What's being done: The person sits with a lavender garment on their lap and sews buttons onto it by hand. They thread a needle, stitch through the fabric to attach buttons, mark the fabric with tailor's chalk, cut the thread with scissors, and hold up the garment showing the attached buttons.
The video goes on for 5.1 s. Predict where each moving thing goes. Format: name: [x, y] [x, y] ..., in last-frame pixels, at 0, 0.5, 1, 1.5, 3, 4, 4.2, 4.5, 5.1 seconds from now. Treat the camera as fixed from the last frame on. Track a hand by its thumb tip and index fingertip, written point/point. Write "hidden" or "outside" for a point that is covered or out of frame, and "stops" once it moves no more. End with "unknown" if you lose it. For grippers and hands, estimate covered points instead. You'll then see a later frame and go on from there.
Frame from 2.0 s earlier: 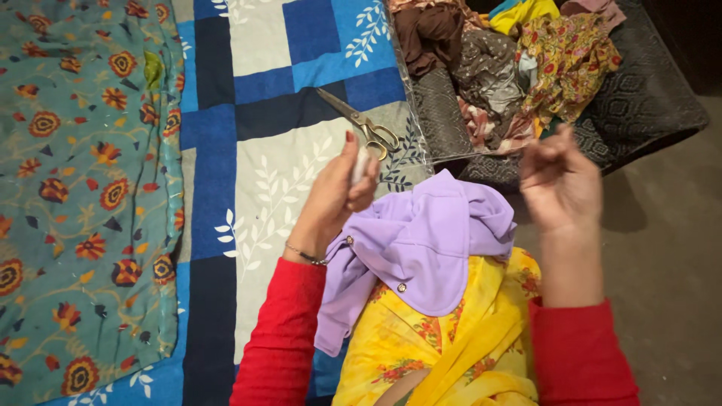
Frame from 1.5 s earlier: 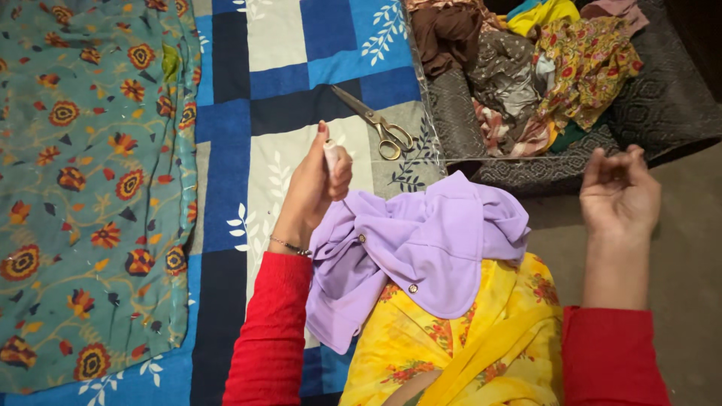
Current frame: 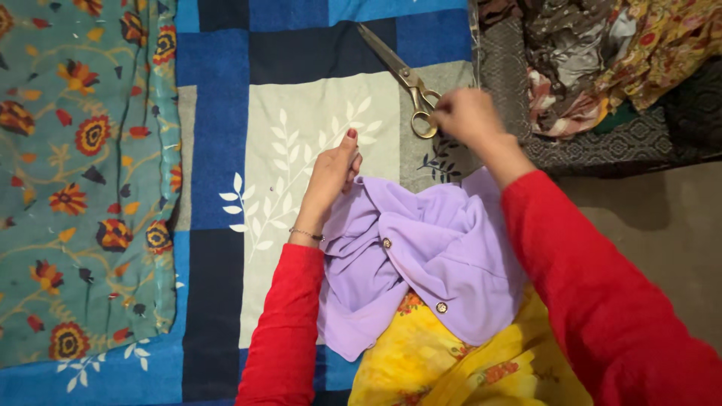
brass-handled tailor's scissors: [411, 80] [411, 78] [511, 50] [440, 171] [398, 140] [354, 336] [360, 323] [355, 348] [371, 78]
small white thread spool: [351, 164] [338, 172] [326, 180] [334, 191] [280, 179] [292, 183] stops
left hand: [350, 131]/[353, 173] [335, 138]/[340, 179] [322, 142]/[331, 182] [322, 148]/[342, 190] [273, 155]/[301, 170] [284, 158]/[305, 169] [281, 157]/[303, 169] [269, 159]/[284, 156] [303, 186]/[298, 166]
right hand: [434, 113]/[440, 105] [423, 100]/[417, 107] [461, 81]/[447, 94] [385, 190]/[395, 173] [377, 171]/[387, 162] [399, 266]/[384, 307] [400, 253]/[385, 292] [423, 221]/[395, 277] [378, 97]/[389, 95]

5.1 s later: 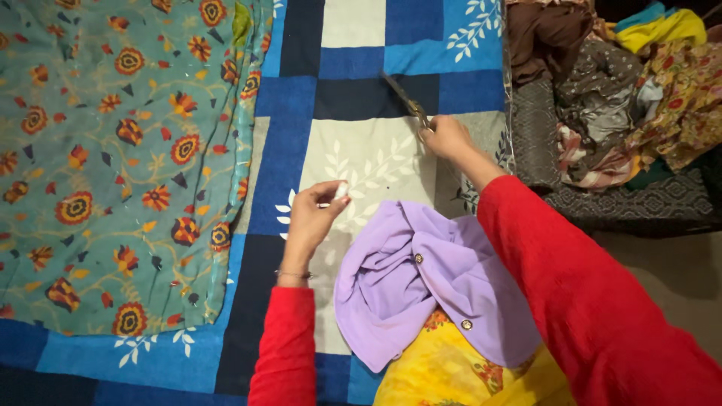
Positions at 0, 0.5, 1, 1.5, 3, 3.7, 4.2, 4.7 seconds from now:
brass-handled tailor's scissors: [416, 111] [410, 120] [403, 135] stops
small white thread spool: [341, 191] [337, 176] [333, 161] stops
length of white thread: hidden hidden [443, 160] [473, 176] [459, 212] [419, 213] [541, 241] [547, 242]
left hand: [348, 198]/[345, 182] [381, 162]/[367, 146] [430, 171]/[431, 155] [467, 185]/[477, 172] [389, 160]/[388, 156] [244, 158]/[247, 163] [287, 195]/[270, 180] [540, 243]/[546, 233]
right hand: [418, 131]/[429, 130] [420, 162]/[407, 146] [466, 180]/[465, 176] [477, 188]/[483, 183] [529, 255]/[514, 248] [587, 267]/[571, 258] [605, 252]/[590, 242] [567, 244]/[551, 234]

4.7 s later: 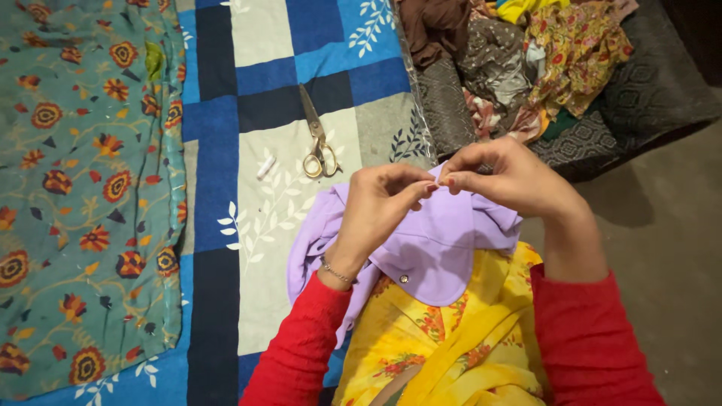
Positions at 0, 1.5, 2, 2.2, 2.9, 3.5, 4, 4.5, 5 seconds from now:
length of white thread: [438, 184] hidden [395, 187] [391, 187] [376, 187] [373, 164] [388, 165] [383, 173] [421, 176]
left hand: [428, 184]/[433, 176] [408, 219]/[397, 203] [384, 181]/[380, 180] [379, 186]/[371, 175] [363, 181]/[369, 175] [331, 160]/[343, 151] [336, 182]/[344, 177] [327, 180]/[332, 178] [415, 205]/[400, 154]
right hand: [452, 182]/[444, 180] [423, 201]/[416, 190] [411, 197]/[400, 195] [416, 190]/[409, 185] [390, 199]/[380, 188] [414, 187]/[409, 188] [453, 148]/[442, 146] [443, 165]/[436, 163] [434, 174]/[426, 171]

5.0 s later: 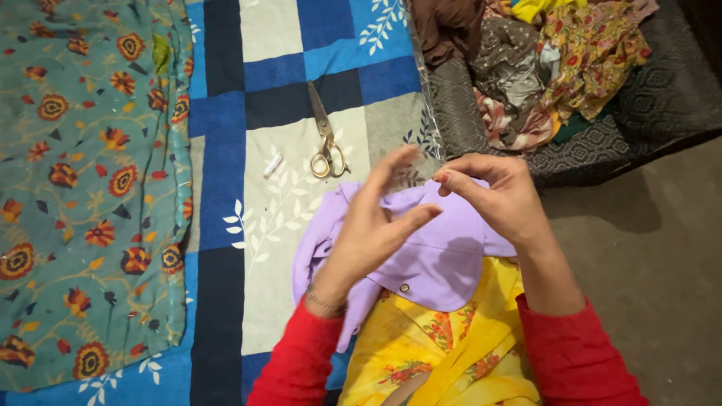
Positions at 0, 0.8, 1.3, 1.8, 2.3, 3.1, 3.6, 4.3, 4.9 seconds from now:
length of white thread: [433, 180] [451, 178] [450, 186] [446, 207] [450, 190] [451, 197] [433, 203] [434, 200] [413, 196]
left hand: [428, 211]/[413, 158] [442, 191]/[443, 177] [443, 194]/[445, 181] [438, 204]/[445, 195] [425, 203]/[442, 187] [426, 211]/[445, 206] [427, 208]/[423, 205] [425, 192]/[422, 191] [396, 177]/[393, 175]
right hand: [446, 178]/[438, 175] [490, 173]/[464, 178] [480, 182]/[473, 168] [455, 214]/[453, 210] [477, 170]/[470, 171] [457, 184]/[452, 181] [440, 202]/[452, 202] [434, 210]/[455, 219] [426, 219]/[454, 203]

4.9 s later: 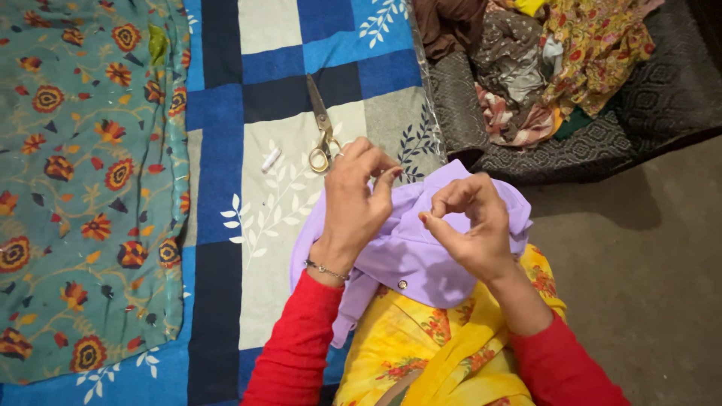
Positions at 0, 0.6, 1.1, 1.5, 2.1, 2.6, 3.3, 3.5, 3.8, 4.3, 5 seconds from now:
small white thread spool: [271, 159] [271, 159] [271, 159] [274, 158] [279, 158] [281, 157] [326, 140] [331, 142] [336, 142] [350, 146] [349, 141]
length of white thread: [412, 194] [390, 129] [330, 160] [340, 169] [378, 165] [392, 141] hidden hidden hidden hidden hidden
left hand: [395, 174]/[392, 172] [290, 163]/[289, 163] [338, 166]/[340, 167] [321, 168]/[322, 170] [306, 174]/[302, 172] [293, 170]/[285, 163] [337, 155]/[344, 146] [343, 155]/[349, 145] [348, 155]/[351, 145] [358, 155]/[362, 146] [360, 155]/[353, 144]
right hand: [425, 217]/[452, 202] [483, 95]/[495, 91] [345, 166]/[331, 151] [357, 173]/[351, 165] [386, 168]/[379, 151] [351, 185]/[350, 183] [349, 162]/[348, 155] [352, 161]/[356, 148] [361, 161]/[365, 154] [375, 168]/[379, 160] [391, 183]/[383, 188]

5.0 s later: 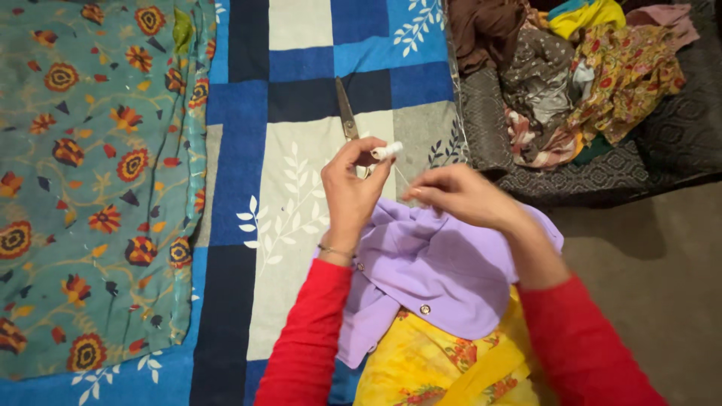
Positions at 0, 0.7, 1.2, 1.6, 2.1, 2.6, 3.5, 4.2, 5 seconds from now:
small white thread spool: [387, 150] [398, 177] [387, 174] [342, 152] [322, 180] stops
lavender garment with buttons: [434, 265] [434, 265] [434, 265] [434, 265] [425, 251] [430, 230] [435, 226] [452, 219] [449, 222]
left hand: [390, 162]/[384, 149] [398, 184]/[398, 167] [387, 181]/[387, 164] [344, 159]/[342, 148] [358, 259]/[358, 283] [404, 239]/[409, 233] [399, 253]/[363, 214] [369, 228]/[350, 205] [365, 230]/[344, 204]
right hand: [419, 193]/[409, 197] [411, 154]/[407, 158] [408, 165]/[397, 168] [399, 210]/[399, 208] [437, 329]/[430, 301] [543, 279]/[539, 261] [552, 246]/[541, 232] [596, 248]/[590, 236] [593, 250]/[588, 238]

